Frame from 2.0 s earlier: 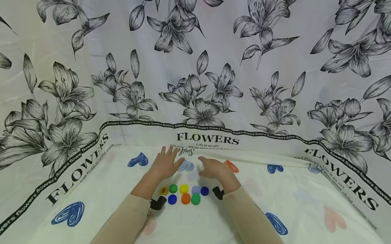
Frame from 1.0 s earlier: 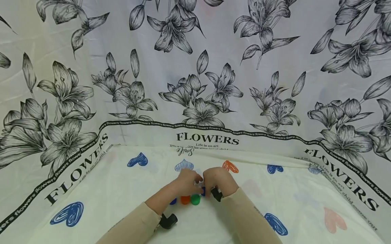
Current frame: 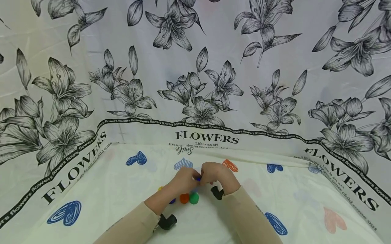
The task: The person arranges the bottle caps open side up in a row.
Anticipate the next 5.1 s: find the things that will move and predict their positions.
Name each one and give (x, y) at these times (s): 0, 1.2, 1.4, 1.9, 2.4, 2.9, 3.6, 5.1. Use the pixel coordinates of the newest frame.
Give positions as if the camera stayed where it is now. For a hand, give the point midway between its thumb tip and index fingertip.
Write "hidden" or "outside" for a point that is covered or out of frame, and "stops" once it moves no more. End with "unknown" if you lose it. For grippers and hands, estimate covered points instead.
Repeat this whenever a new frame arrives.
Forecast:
dark blue bottle cap: (199, 179) (186, 168) (186, 168) (183, 169) (182, 173) (181, 171) hidden hidden
pale blue bottle cap: (194, 189) (194, 189) (194, 189) (194, 189) (194, 189) (194, 189) (194, 188) (189, 174)
left hand: (197, 183) (180, 167) (179, 167) (175, 168) (175, 169) (175, 167) (187, 188) (182, 175)
right hand: (199, 186) (184, 168) (184, 168) (181, 171) (179, 170) (179, 168) (192, 190) (186, 179)

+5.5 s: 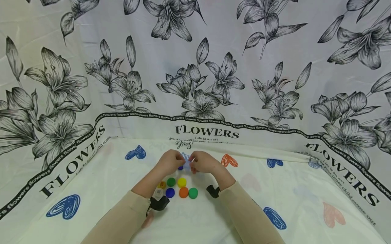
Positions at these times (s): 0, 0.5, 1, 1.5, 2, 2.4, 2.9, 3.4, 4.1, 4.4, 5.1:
yellow bottle cap: (181, 182) (181, 182) (181, 182) (181, 182) (181, 182) (181, 182) (184, 183) (185, 178) (191, 167) (194, 163) (196, 164)
left hand: (180, 164) (180, 165) (180, 167) (181, 167) (181, 167) (178, 181) (176, 186) (179, 184) (186, 169) stops
right hand: (185, 165) (187, 164) (187, 166) (187, 166) (187, 166) (186, 179) (184, 186) (182, 184) (189, 173) (190, 166) (194, 163)

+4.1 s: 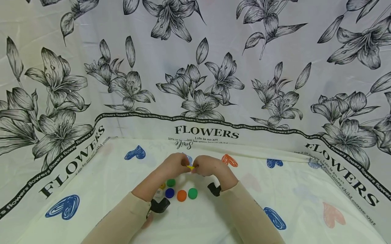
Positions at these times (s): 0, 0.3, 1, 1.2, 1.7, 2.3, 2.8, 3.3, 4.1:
green bottle cap: (192, 193) (192, 193) (192, 193) (192, 193) (192, 193) (192, 193) (193, 193) (192, 191) (188, 170)
left hand: (186, 169) (186, 164) (187, 167) (187, 168) (189, 169) (189, 188) (187, 197) (187, 196) (183, 174)
right hand: (188, 173) (190, 167) (194, 164) (194, 165) (193, 166) (196, 181) (194, 197) (192, 198) (186, 175)

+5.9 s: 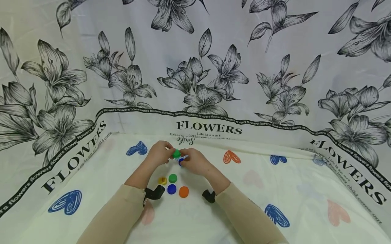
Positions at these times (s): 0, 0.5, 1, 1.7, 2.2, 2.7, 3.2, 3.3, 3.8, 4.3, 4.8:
green bottle cap: (173, 178) (173, 178) (173, 178) (173, 178) (173, 178) (176, 179) (178, 179) (179, 178) (180, 172) (180, 165) (177, 158)
left hand: (169, 151) (168, 158) (168, 160) (166, 162) (166, 181) (169, 181) (172, 181) (172, 181) (172, 175) (174, 168) (172, 158)
right hand: (175, 159) (175, 161) (174, 162) (173, 164) (177, 180) (176, 186) (177, 185) (178, 184) (179, 175) (181, 168) (178, 162)

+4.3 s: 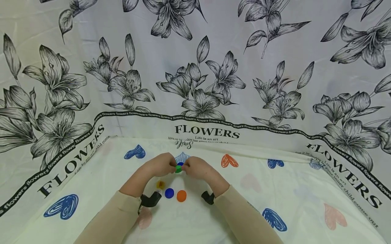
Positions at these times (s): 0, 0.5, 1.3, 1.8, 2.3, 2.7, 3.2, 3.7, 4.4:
green bottle cap: (178, 169) (176, 161) (173, 160) (167, 160) (165, 163) stops
orange bottle cap: (181, 196) (181, 196) (181, 196) (181, 196) (181, 196) (181, 196) (181, 196) (182, 195) (186, 188)
left hand: (172, 172) (170, 161) (167, 158) (160, 159) (158, 161) (157, 164) (171, 179) (176, 199) (182, 191)
right hand: (179, 171) (176, 165) (172, 167) (173, 166) (173, 166) (175, 174) (185, 197) (182, 200) (188, 195)

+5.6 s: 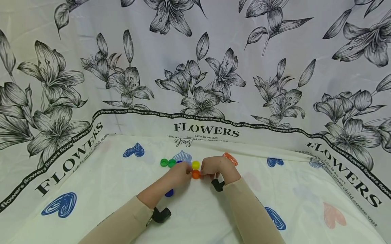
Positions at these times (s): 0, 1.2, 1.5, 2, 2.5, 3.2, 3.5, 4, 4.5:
dark blue bottle cap: (169, 193) (169, 193) (169, 193) (169, 193) (180, 188) (182, 185) (183, 190) (183, 183) (184, 179)
left hand: (187, 176) (187, 176) (184, 176) (167, 194) (174, 191) (177, 183) (176, 185) (175, 185) (175, 179)
right hand: (198, 178) (197, 180) (197, 182) (175, 198) (175, 193) (182, 185) (182, 192) (182, 194) (178, 199)

